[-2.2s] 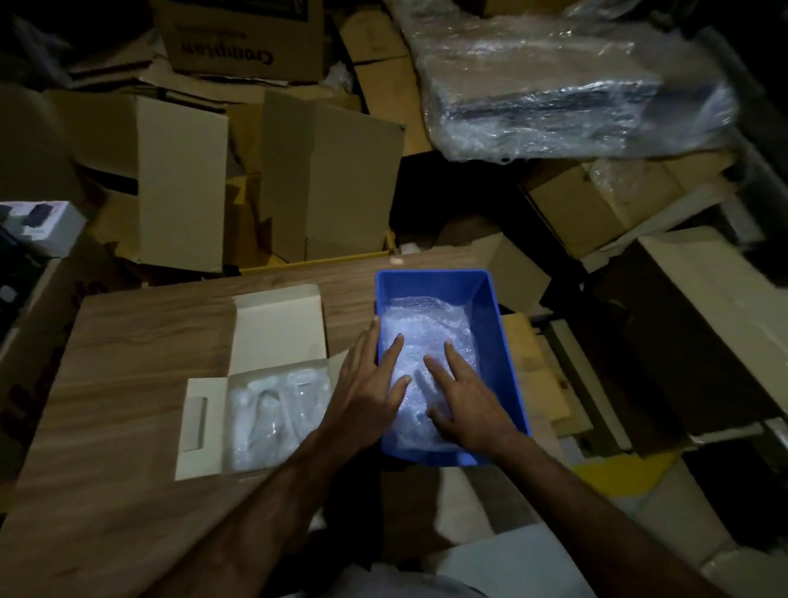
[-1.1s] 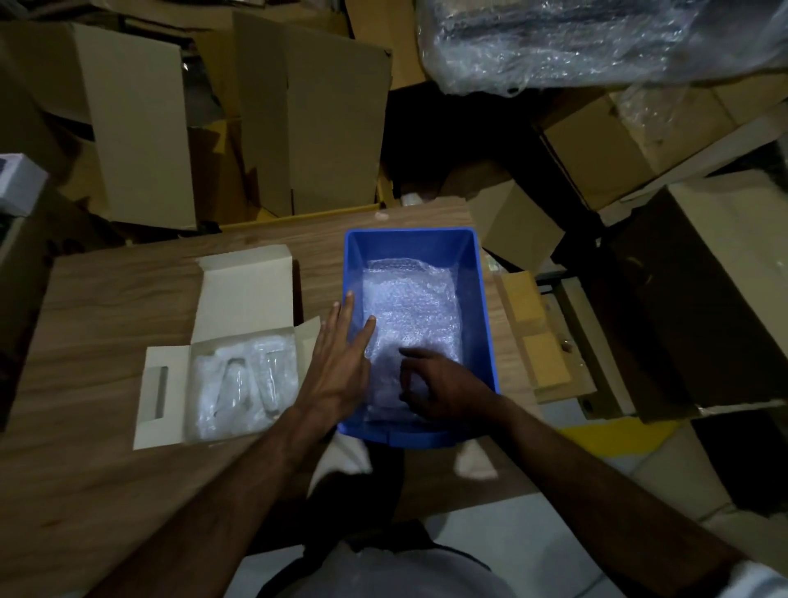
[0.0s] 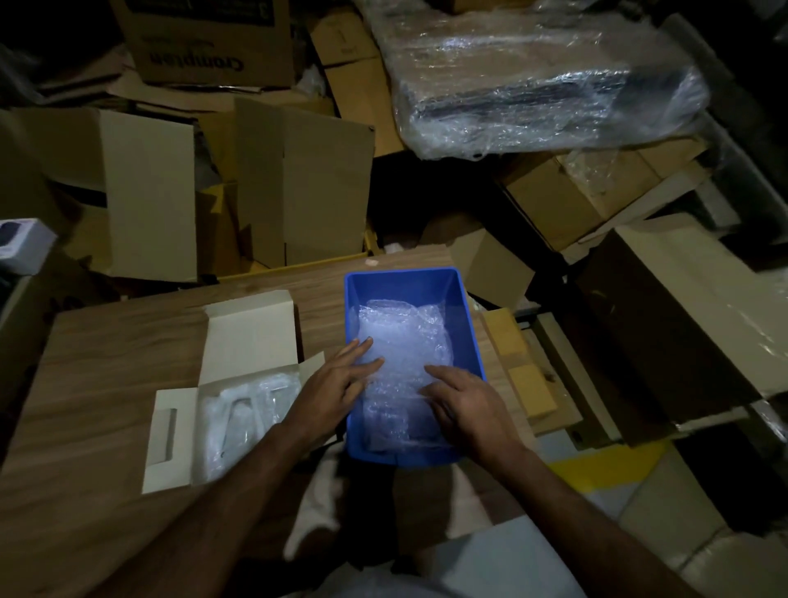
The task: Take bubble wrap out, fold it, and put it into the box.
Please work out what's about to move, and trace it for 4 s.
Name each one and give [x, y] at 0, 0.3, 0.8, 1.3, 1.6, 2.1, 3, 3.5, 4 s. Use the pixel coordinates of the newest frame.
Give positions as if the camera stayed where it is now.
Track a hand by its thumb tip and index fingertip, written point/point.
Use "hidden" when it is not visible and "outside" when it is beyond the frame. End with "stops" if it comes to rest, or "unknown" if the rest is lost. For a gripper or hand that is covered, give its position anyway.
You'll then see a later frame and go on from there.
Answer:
clear bubble wrap sheet: [404, 374] [402, 374] [402, 371] [399, 378] [389, 386] [229, 400] [192, 469] [178, 470] [166, 469]
left hand: [366, 376]/[383, 355] [364, 378]/[382, 357] [367, 377]/[380, 351] [396, 399]/[374, 319] [362, 335]/[371, 307] [202, 332]/[232, 351] [141, 444]/[140, 416] [153, 478]/[158, 457] [133, 460]/[146, 432]
right hand: [430, 409]/[423, 395] [410, 399]/[413, 387] [409, 399]/[406, 373] [428, 360]/[414, 328] [412, 346]/[399, 313] [302, 285]/[273, 321] [239, 456]/[240, 411] [230, 445]/[236, 443] [221, 429]/[229, 407]

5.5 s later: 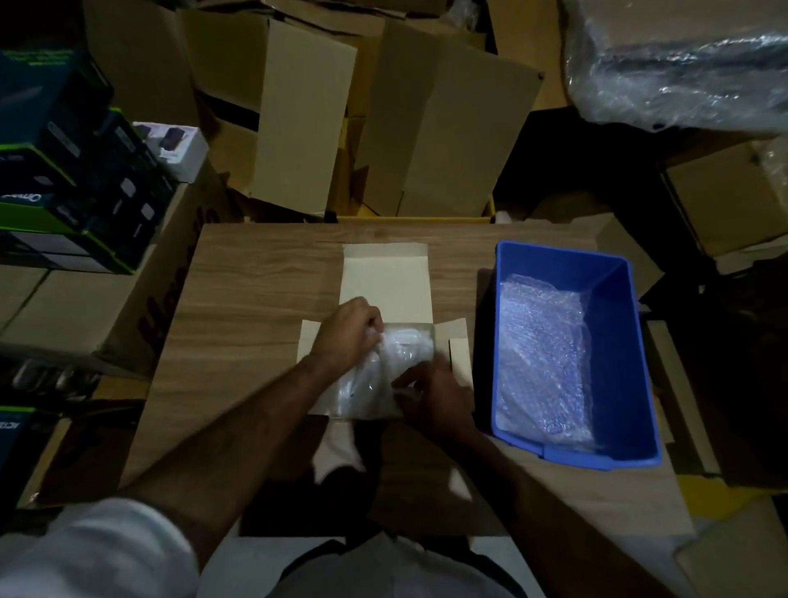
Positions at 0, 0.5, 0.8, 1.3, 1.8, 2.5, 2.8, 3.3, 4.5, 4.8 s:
clear bubble wrap sheet: [379, 374] [381, 377] [383, 377] [385, 374] [363, 372] [363, 372] [363, 372] hidden hidden hidden
clear bubble wrap sheet: [544, 359] [544, 359] [544, 359] [544, 359] [544, 359] [560, 359] [569, 389] [509, 345] [382, 354] [379, 347]
left hand: [378, 338]/[378, 334] [384, 360]/[388, 342] [378, 369]/[383, 345] [378, 369]/[380, 342] [472, 367]/[473, 331] [513, 369]/[514, 321] [568, 344]/[577, 322] [452, 274]/[467, 297] [355, 331]/[320, 270] [366, 379]/[352, 311]
right hand: [397, 394]/[397, 383] [396, 397]/[393, 386] [395, 413]/[386, 400] [401, 397]/[390, 383] [511, 394]/[524, 353] [578, 394]/[578, 382] [621, 408]/[621, 376] [575, 247]/[569, 211] [407, 334]/[443, 276] [403, 369]/[401, 314]

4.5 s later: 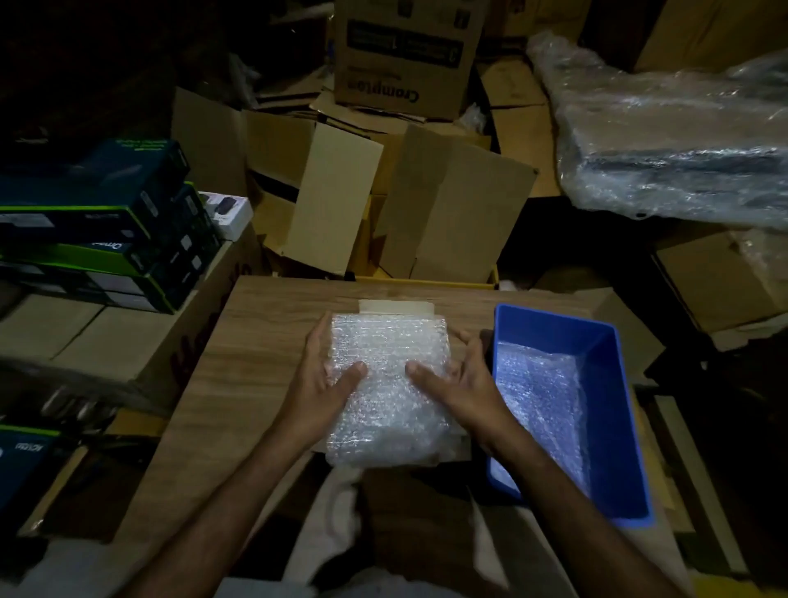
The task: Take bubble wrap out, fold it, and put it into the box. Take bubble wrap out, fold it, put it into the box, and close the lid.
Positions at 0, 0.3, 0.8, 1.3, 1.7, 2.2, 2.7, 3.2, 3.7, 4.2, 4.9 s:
clear bubble wrap sheet: [388, 388] [385, 384] [391, 413] [388, 422] [387, 426] [386, 430] [387, 421] [388, 419] [386, 419] stops
clear bubble wrap sheet: [542, 407] [542, 407] [542, 407] [542, 407] [542, 407] [542, 407] [542, 407] [542, 407] [542, 407] [542, 407] [557, 412]
left hand: [366, 367]/[342, 315] [372, 411]/[365, 352] [366, 395]/[381, 384] [364, 418]/[370, 378] [359, 422]/[372, 413] [360, 452]/[366, 442] [364, 451]/[377, 396] [365, 443]/[385, 384] [369, 443]/[381, 381] [437, 424]/[435, 376] [496, 427]/[503, 379]
right hand: [410, 371]/[444, 326] [405, 405]/[407, 357] [418, 391]/[417, 384] [411, 407]/[412, 380] [408, 427]/[406, 415] [413, 462]/[407, 455] [414, 463]/[410, 402] [393, 450]/[401, 382] [386, 450]/[403, 382] [477, 422]/[480, 382] [533, 449]/[526, 435]

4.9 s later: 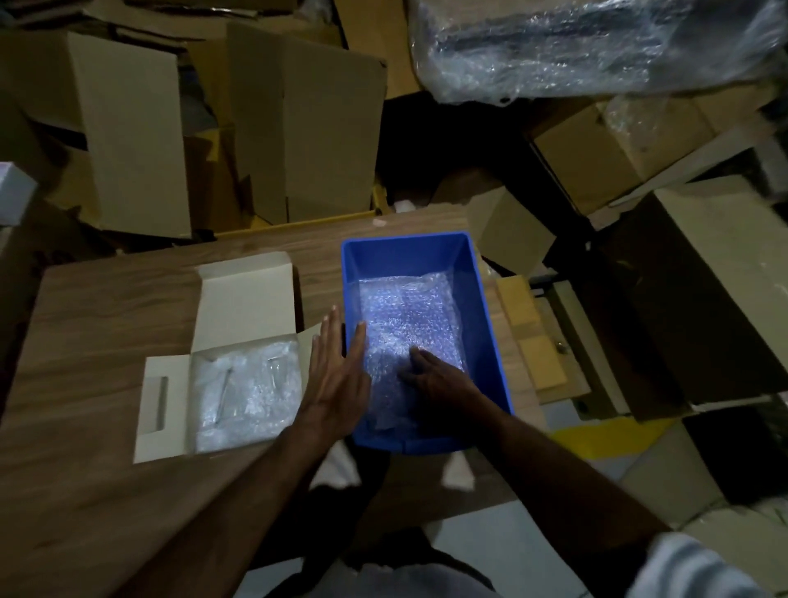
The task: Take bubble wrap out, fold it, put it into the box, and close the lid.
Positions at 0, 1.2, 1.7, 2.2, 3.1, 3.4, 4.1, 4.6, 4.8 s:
clear bubble wrap sheet: [410, 346] [411, 351] [403, 373] [342, 359] [220, 378] [203, 377] [215, 349] [217, 374] [220, 373]
left hand: [356, 377]/[357, 323] [360, 372]/[357, 321] [393, 370]/[377, 306] [298, 321]/[316, 292] [124, 371]/[72, 312] [130, 394]/[125, 334] [123, 375]/[136, 352] [116, 367]/[118, 330] [135, 390]/[131, 334]
right hand: [406, 383]/[405, 369] [416, 394]/[418, 386] [429, 383]/[407, 350] [368, 359]/[364, 287] [203, 338]/[255, 269] [220, 379]/[224, 316] [216, 316]/[237, 306] [237, 391]/[266, 294] [258, 380]/[241, 361]

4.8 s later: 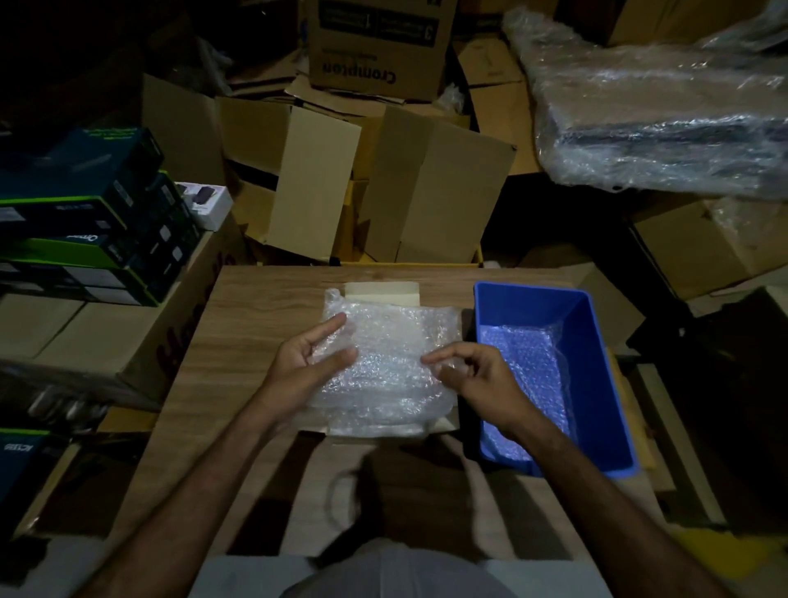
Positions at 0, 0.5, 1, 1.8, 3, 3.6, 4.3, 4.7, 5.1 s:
clear bubble wrap sheet: [388, 364] [388, 351] [380, 392] stops
clear bubble wrap sheet: [529, 388] [529, 388] [529, 388] [529, 388] [529, 388] [518, 381] [523, 373] [548, 358] [458, 353]
left hand: [357, 355]/[350, 316] [349, 382]/[365, 340] [347, 446]/[341, 387] [365, 410]/[372, 352] [414, 391]/[412, 348] [487, 394]/[495, 355] [500, 390]/[504, 348] [552, 394]/[513, 327] [440, 318]/[448, 277]
right hand: [432, 372]/[424, 352] [422, 379]/[415, 348] [406, 432]/[418, 402] [398, 411]/[401, 366] [448, 396]/[451, 347] [539, 412]/[532, 380] [544, 390]/[529, 370] [557, 360]/[546, 320] [523, 349]/[499, 307]

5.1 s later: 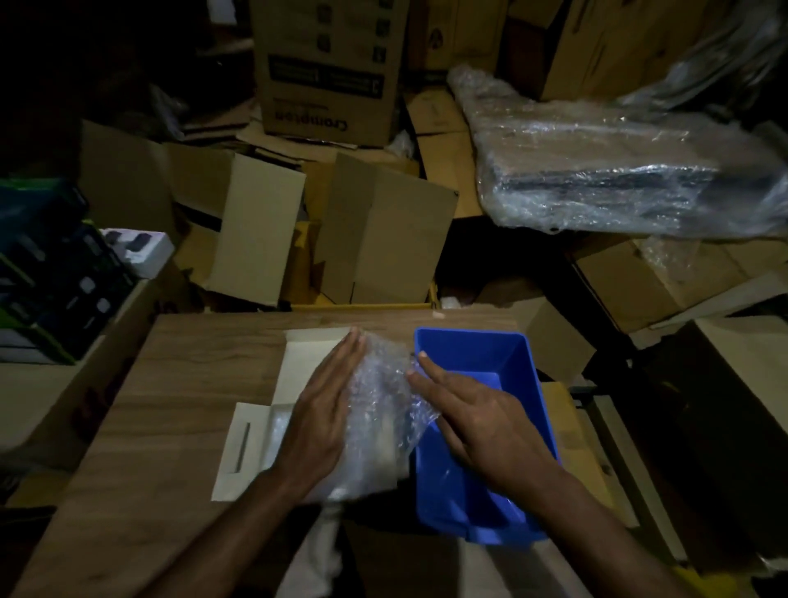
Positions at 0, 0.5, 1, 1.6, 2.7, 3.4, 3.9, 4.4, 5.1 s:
clear bubble wrap sheet: [372, 417] [292, 428] [282, 433] [294, 453] [309, 446] [314, 445] stops
left hand: [355, 378]/[360, 336] [260, 393]/[273, 394] [234, 395]/[263, 407] [240, 466]/[245, 409] [263, 452]/[259, 406] [313, 471]/[285, 411] [304, 473]/[301, 419] [267, 484]/[302, 415] [290, 450]/[293, 414]
right hand: [435, 411]/[411, 366] [329, 369]/[299, 364] [287, 436]/[305, 413] [330, 453]/[343, 401] [350, 425]/[368, 394] [316, 475]/[345, 409] [329, 471]/[338, 409] [346, 469]/[335, 413] [343, 452]/[332, 418]

